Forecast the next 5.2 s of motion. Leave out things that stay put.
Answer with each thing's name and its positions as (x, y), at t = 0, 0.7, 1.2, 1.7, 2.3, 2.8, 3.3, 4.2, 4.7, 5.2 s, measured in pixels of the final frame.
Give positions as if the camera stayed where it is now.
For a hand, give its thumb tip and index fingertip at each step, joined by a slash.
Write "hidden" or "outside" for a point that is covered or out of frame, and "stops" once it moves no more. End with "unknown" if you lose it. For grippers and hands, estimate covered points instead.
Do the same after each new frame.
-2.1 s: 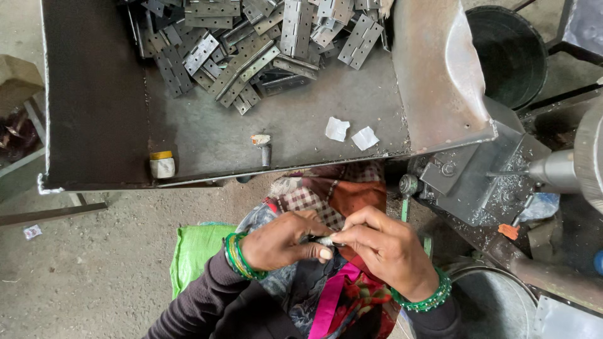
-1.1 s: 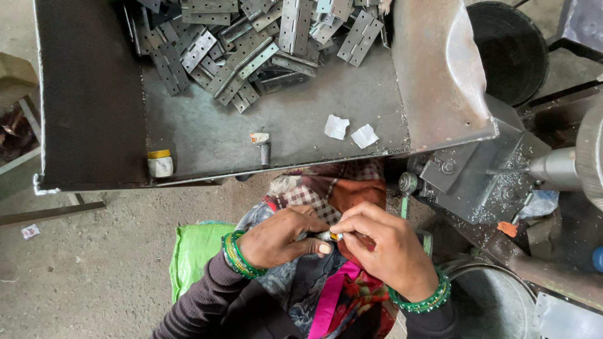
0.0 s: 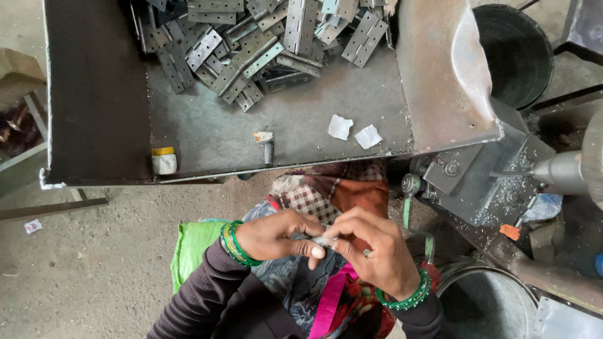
grey finger guard with paper lining: (322, 242) (324, 225) (335, 227) (350, 227) (354, 224) (350, 227) (348, 229) (352, 223) (351, 232) (347, 225)
left hand: (321, 256)/(320, 258) (326, 239)/(334, 230) (338, 246)/(360, 218) (333, 244)/(335, 224) (340, 244)/(338, 223) (343, 240)/(335, 229) (329, 247)/(334, 234) (324, 248)/(350, 224) (349, 277)/(349, 230) (348, 276)/(345, 223)
right hand: (331, 242)/(332, 233) (343, 225)/(340, 211) (340, 240)/(345, 217) (355, 236)/(359, 224) (360, 231)/(365, 219) (358, 233)/(359, 222) (361, 228)/(352, 214) (361, 224)/(358, 213) (366, 234)/(359, 218) (371, 230)/(357, 212)

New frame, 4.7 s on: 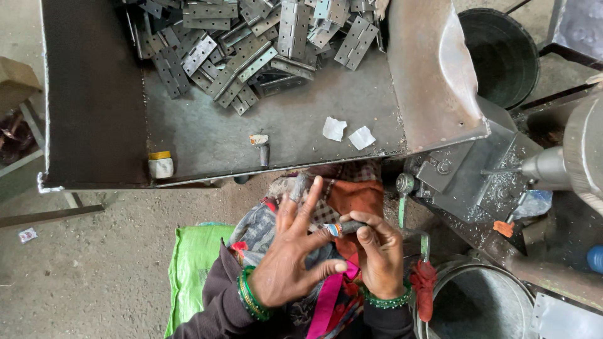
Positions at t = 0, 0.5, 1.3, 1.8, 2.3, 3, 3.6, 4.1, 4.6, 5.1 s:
grey finger guard with paper lining: (347, 228) (343, 221) (342, 235) (353, 247) (360, 241) (345, 237) (348, 247) (344, 236) (346, 241) (347, 243)
left hand: (346, 271)/(345, 225) (345, 269)/(341, 219) (303, 228)/(341, 237) (330, 287)/(354, 258) (305, 247)/(358, 243) (329, 279)/(346, 232) (325, 280)/(353, 242) (287, 223)/(343, 238) (306, 276)/(342, 244) (310, 275)/(350, 238)
right hand: (362, 230)/(354, 215) (366, 226)/(352, 209) (343, 249)/(341, 225) (362, 257)/(345, 244) (370, 256)/(355, 226) (344, 246)/(334, 231) (354, 257)/(348, 240) (341, 246)/(339, 225) (339, 248)/(339, 237) (361, 244)/(347, 231)

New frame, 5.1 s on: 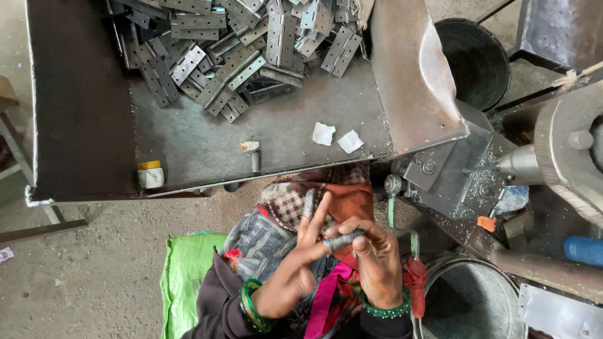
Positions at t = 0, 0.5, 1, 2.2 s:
grey finger guard with paper lining: (344, 240) (340, 230) (341, 242) (324, 218)
left hand: (311, 272)/(347, 236) (293, 237)/(340, 226) (304, 274)/(346, 237) (290, 211)/(329, 208)
right hand: (357, 241)/(343, 230) (366, 226)/(343, 212) (339, 246)/(335, 232) (337, 203)/(319, 200)

